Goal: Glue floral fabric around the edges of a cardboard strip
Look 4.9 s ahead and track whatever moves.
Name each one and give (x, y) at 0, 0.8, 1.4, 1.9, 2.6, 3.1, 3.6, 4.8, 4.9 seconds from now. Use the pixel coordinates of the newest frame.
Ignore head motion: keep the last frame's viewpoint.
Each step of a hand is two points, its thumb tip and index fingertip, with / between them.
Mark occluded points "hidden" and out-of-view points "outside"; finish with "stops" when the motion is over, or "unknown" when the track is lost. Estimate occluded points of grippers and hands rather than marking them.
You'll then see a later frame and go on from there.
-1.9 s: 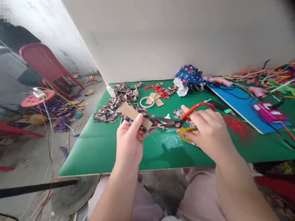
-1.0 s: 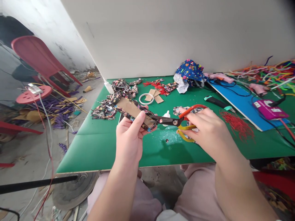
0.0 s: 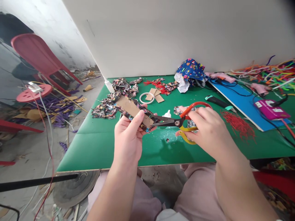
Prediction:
cardboard strip edged with floral fabric: (135, 113) (139, 113) (136, 113) (140, 113) (120, 111) (118, 117) (121, 117) (99, 117) (99, 114)
scissors with red and yellow handles: (181, 123) (183, 124) (183, 122) (182, 126) (177, 124) (172, 126) (170, 126) (171, 132) (171, 136)
left hand: (146, 112)/(145, 106) (150, 113)/(150, 108) (148, 112)/(147, 107) (152, 114)/(151, 107) (124, 107)/(137, 104) (130, 114)/(144, 120) (132, 112)/(144, 120) (117, 107)/(126, 111) (115, 107)/(122, 110)
right hand: (178, 129)/(183, 114) (187, 120)/(181, 108) (179, 128)/(181, 105) (187, 119)/(181, 108) (168, 131)/(176, 116) (171, 131)/(175, 122) (170, 131)/(173, 119) (175, 138)/(178, 136) (175, 140)/(176, 136)

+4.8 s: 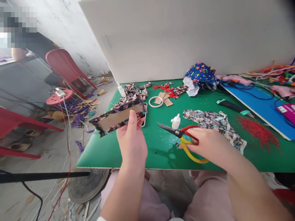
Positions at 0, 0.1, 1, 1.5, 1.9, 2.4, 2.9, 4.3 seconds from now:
cardboard strip edged with floral fabric: (118, 118) (117, 116) (158, 140) (161, 139) (161, 138) (155, 139) (159, 139) (155, 139)
scissors with red and yellow handles: (181, 135) (180, 140) (187, 138) stops
white glue bottle with yellow label: (176, 123) (176, 123) (176, 123) (181, 118) (187, 121) (168, 136) (174, 131) (172, 133)
left hand: (133, 111)/(140, 114) (131, 110)/(136, 113) (157, 145)/(157, 143) (165, 146)/(167, 141) (170, 150)/(171, 136) (164, 143)/(165, 143) (166, 143)/(166, 141) (166, 136)/(165, 133)
right hand: (185, 142)/(188, 139) (185, 144)/(186, 140) (183, 129)/(185, 119) (179, 122)/(177, 117) (190, 124)/(190, 118) (169, 139)/(171, 136) (172, 135)/(175, 131) (180, 135)/(173, 131)

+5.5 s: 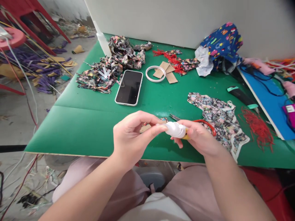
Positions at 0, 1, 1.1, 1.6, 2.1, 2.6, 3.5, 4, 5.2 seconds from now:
white glue bottle with yellow label: (176, 130) (178, 126) (180, 126) (179, 131) (177, 129) (179, 129) (185, 129) (188, 130) (188, 127)
left hand: (165, 126)/(161, 126) (164, 127)/(163, 124) (164, 128)/(163, 124) (167, 130)/(167, 129) (169, 130)/(163, 129) (166, 129)/(161, 129) (165, 131)/(166, 122) (162, 129)/(166, 128) (157, 126)/(161, 119)
right hand: (189, 132)/(172, 131) (189, 128)/(175, 122) (184, 131)/(177, 120) (183, 121)/(174, 134) (184, 123)/(175, 130) (181, 131)/(176, 127) (188, 132)/(181, 130) (182, 136)/(185, 129) (184, 133)/(186, 123)

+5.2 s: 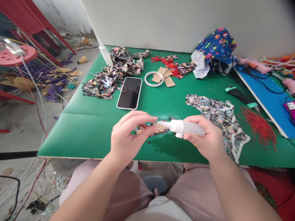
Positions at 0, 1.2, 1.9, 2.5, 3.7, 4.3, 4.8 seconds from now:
white glue bottle with yellow label: (184, 128) (183, 129) (176, 132) (176, 128) (176, 132) (176, 135) (176, 131)
left hand: (155, 128)/(158, 121) (155, 127)/(159, 123) (150, 122)/(152, 127) (159, 125)/(156, 126) (158, 121)/(158, 120) (159, 123)/(161, 121) (161, 122)/(160, 117)
right hand: (181, 134)/(183, 124) (185, 137)/(180, 125) (182, 136)/(173, 131) (178, 133)/(174, 128) (179, 124)/(170, 139) (179, 122)/(170, 147) (181, 123)/(170, 139)

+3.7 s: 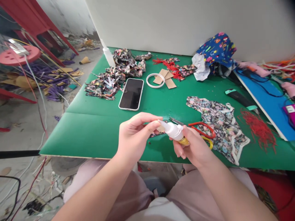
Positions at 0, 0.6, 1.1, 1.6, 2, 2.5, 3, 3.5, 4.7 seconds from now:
white glue bottle with yellow label: (177, 133) (177, 135) (178, 132) (176, 131) (176, 133) (172, 130) (173, 128) (175, 131) (174, 129)
right hand: (180, 125)/(171, 139) (180, 123)/(171, 147) (182, 124)/(171, 139) (181, 131)/(173, 136) (181, 124)/(169, 139) (177, 128)/(171, 137) (176, 127)/(173, 138) (179, 122)/(170, 138) (178, 128)/(175, 138)

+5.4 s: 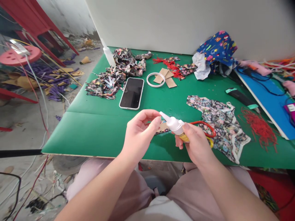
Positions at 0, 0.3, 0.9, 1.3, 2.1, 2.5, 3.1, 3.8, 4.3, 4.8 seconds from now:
right hand: (181, 122)/(177, 137) (180, 124)/(176, 137) (179, 125)/(175, 136) (181, 122)/(177, 136) (175, 130)/(179, 124) (178, 129)/(183, 126) (186, 127)/(185, 129) (174, 134)/(183, 137) (175, 131)/(182, 133) (174, 132)/(184, 126)

